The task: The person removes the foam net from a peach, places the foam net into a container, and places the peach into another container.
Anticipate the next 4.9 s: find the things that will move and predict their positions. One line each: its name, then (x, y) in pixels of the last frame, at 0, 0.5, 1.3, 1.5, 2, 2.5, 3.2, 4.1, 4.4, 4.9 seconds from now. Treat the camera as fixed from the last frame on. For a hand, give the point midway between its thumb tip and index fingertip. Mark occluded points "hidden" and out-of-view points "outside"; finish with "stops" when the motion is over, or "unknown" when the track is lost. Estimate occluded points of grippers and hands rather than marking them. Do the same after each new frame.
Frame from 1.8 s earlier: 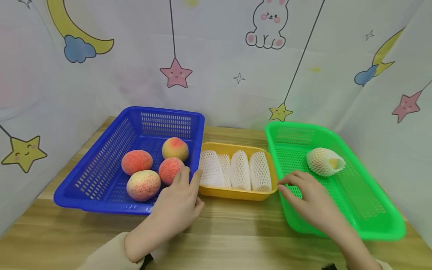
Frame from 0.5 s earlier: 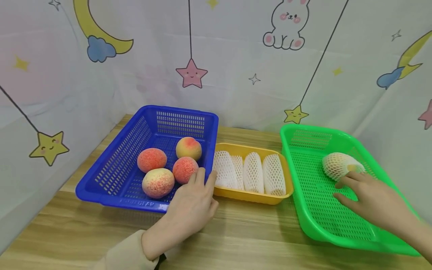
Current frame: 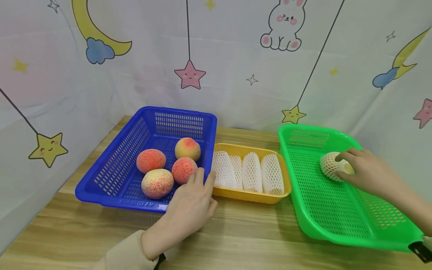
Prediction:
yellow peach with red tip: (335, 166) (335, 166) (335, 166) (334, 166) (333, 166) (334, 166) (333, 164) (338, 169) (337, 171) (334, 177)
white foam net sleeve: (336, 166) (335, 166) (334, 166) (334, 166) (332, 166) (334, 166) (332, 164) (337, 169) (335, 171) (334, 178)
right hand: (329, 168) (323, 159) (323, 161) (324, 162) (322, 162) (324, 162) (324, 159) (326, 165) (323, 168) (320, 174)

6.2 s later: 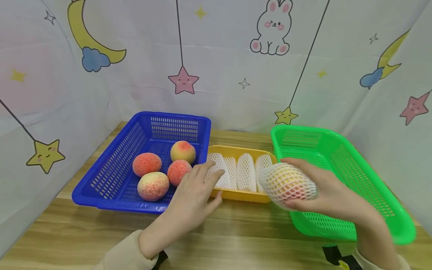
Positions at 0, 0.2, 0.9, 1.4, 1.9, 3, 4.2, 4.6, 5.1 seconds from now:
yellow peach with red tip: (288, 185) (275, 186) (257, 190) (254, 190) (250, 191) (241, 192) (235, 188) (234, 187) (234, 185)
white foam net sleeve: (288, 185) (275, 186) (259, 190) (256, 190) (254, 192) (247, 193) (243, 189) (243, 188) (246, 186)
left hand: (218, 180) (223, 184) (229, 189) (227, 183) (228, 192) (227, 191) (225, 188) (223, 187) (221, 184)
right hand: (278, 180) (267, 180) (254, 184) (253, 185) (253, 184) (249, 187) (262, 183) (263, 183) (266, 181)

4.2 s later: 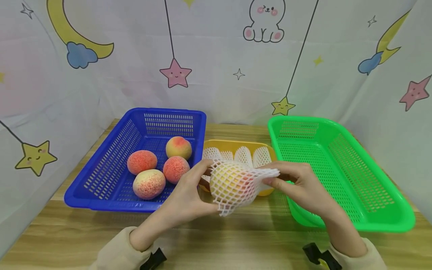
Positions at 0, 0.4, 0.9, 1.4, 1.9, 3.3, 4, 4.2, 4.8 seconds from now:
yellow peach with red tip: (232, 184) (230, 183) (230, 181) (228, 179) (226, 176) (219, 170) (213, 165) (212, 164) (201, 165)
white foam net sleeve: (240, 184) (239, 184) (242, 181) (245, 179) (250, 175) (264, 166) (266, 163) (266, 162) (260, 147)
left hand: (221, 185) (219, 183) (217, 181) (218, 180) (218, 177) (213, 171) (206, 166) (205, 166) (194, 166)
right hand: (258, 178) (259, 177) (262, 176) (266, 174) (270, 173) (284, 159) (286, 160) (287, 159) (276, 160)

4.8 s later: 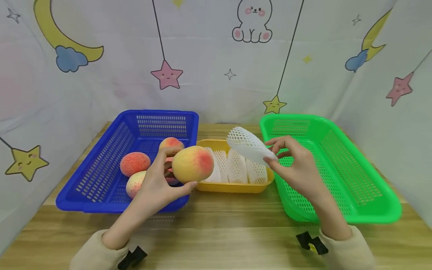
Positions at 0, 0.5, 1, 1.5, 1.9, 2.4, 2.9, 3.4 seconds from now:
yellow peach with red tip: (193, 164) (174, 164) (133, 155) (110, 165) (111, 172) (112, 176) (115, 183) (116, 184)
white foam net sleeve: (250, 146) (234, 148) (230, 149) (225, 153) (226, 159) stops
left hand: (186, 166) (168, 165) (128, 157) (108, 167) (109, 175) (109, 182) (112, 176) (109, 172)
right hand: (266, 158) (242, 165) (228, 166) (222, 169) (215, 174) (215, 175) (216, 172) (217, 169)

